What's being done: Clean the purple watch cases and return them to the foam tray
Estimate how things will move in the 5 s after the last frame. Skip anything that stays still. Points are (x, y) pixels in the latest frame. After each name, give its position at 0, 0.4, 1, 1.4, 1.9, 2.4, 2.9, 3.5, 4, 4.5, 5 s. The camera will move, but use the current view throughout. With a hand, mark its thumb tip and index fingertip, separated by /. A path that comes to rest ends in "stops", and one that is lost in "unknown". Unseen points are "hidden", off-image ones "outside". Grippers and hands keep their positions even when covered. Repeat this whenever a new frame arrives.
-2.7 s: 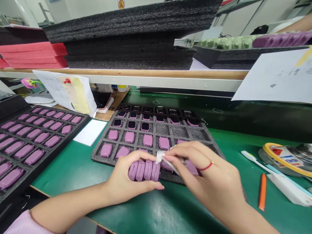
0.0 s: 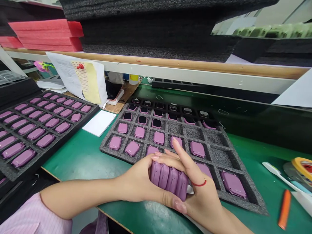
purple watch case: (182, 186) (176, 177) (177, 182) (172, 171) (161, 154) (164, 166) (167, 179) (170, 177) (165, 176) (166, 177) (168, 177)
purple watch case: (173, 181) (168, 175) (169, 180) (165, 170) (154, 156) (155, 169) (155, 176) (158, 175) (154, 172) (153, 173) (157, 174)
purple watch case: (164, 177) (159, 174) (160, 179) (156, 170) (147, 156) (148, 168) (148, 174) (151, 173) (147, 170) (146, 172) (149, 173)
purple watch case: (156, 174) (150, 174) (152, 180) (148, 170) (140, 156) (141, 167) (142, 173) stops
left hand: (192, 216)/(189, 178) (179, 194)/(177, 164) (172, 189)/(181, 171) (171, 184)/(167, 155) (171, 171)/(162, 147) (158, 156)/(170, 160) (155, 161)/(179, 175) (161, 158)/(179, 175) (158, 157)/(174, 166) (156, 159)/(172, 165) (159, 165)/(170, 163)
right hand: (155, 185)/(172, 140) (197, 180)/(178, 141) (200, 159)/(185, 146) (180, 203)/(163, 184) (197, 149)/(187, 148) (165, 174)/(168, 175) (163, 193)/(171, 156) (171, 178)/(163, 154) (169, 227)/(158, 199) unknown

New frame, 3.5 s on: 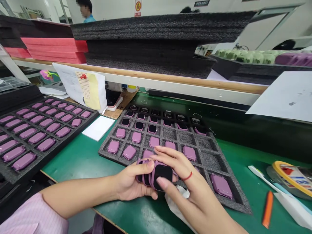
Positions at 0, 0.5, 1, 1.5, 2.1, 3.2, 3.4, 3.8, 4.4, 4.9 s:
purple watch case: (162, 177) (159, 175) (159, 176) (161, 177) (160, 175) (201, 161) (208, 158) stops
purple watch case: (152, 174) (148, 170) (146, 171) (150, 173) (146, 171) (155, 169) (155, 171) (154, 168) (151, 172) (153, 173)
left hand: (154, 159)/(171, 174) (151, 158)/(167, 167) (150, 159)/(164, 166) (152, 164)/(163, 164) (149, 159)/(166, 174) (152, 149)/(161, 166) (151, 148)/(160, 171) (152, 149)/(159, 169) (151, 151)/(165, 169) (153, 154)/(164, 169)
right hand: (163, 176)/(156, 155) (160, 219)/(151, 192) unknown

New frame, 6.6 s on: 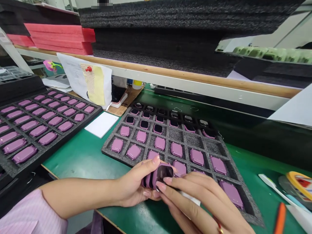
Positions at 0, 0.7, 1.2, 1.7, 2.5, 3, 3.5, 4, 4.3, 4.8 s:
purple watch case: (164, 177) (166, 179) (212, 136) (215, 147) stops
purple watch case: (152, 177) (152, 178) (150, 170) (160, 172) (162, 177) (163, 179) (163, 179) (166, 183) (171, 174) (192, 139)
purple watch case: (145, 178) (145, 179) (145, 172) (149, 173) (148, 177) (149, 178) (150, 180) (150, 182) (153, 182) (159, 189)
left hand: (163, 157)/(172, 175) (164, 155)/(174, 178) (161, 156)/(160, 166) (158, 148)/(170, 169) (160, 150)/(174, 172) (160, 152)/(174, 174) (160, 153)/(167, 171) (166, 155)/(170, 179) (168, 157)/(168, 178) (178, 170)/(171, 192)

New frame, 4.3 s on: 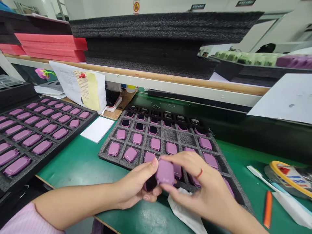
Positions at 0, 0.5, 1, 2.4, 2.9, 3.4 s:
purple watch case: (165, 173) (185, 138) (187, 136) stops
purple watch case: (150, 182) (156, 187) (161, 180) (161, 183) (161, 179) (161, 179)
left hand: (162, 157)/(164, 178) (172, 169)/(168, 191) (159, 155)/(170, 185) (156, 153)/(175, 178) (156, 153)/(170, 177) (158, 156)/(168, 179)
right hand: (165, 175)/(163, 157) (190, 134)/(184, 131) (159, 191)/(165, 183) (189, 175)/(185, 169) (188, 191)/(182, 173) (167, 197)/(161, 191)

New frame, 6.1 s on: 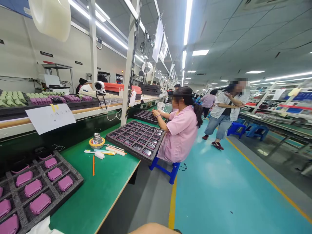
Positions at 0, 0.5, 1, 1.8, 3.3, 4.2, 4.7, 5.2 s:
white cleaning cloth: (44, 228) (44, 228) (44, 228) (102, 173) hidden (71, 188) stops

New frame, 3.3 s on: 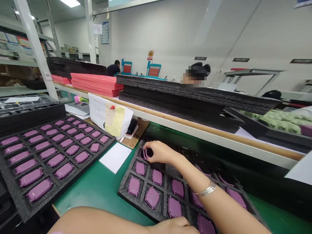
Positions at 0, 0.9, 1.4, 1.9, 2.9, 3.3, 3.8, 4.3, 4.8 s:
stack of purple watch cases: (146, 154) (180, 166) (188, 158) (147, 142) (200, 192) (215, 228) (221, 228) (217, 233) (213, 233)
right hand: (145, 155)/(144, 150) (176, 165)/(175, 159) (183, 155)/(184, 149) (145, 142)/(146, 139) (184, 193)/(192, 173) (200, 233)/(207, 202) (198, 226)/(216, 193) (197, 233)/(211, 191) outside/(209, 190)

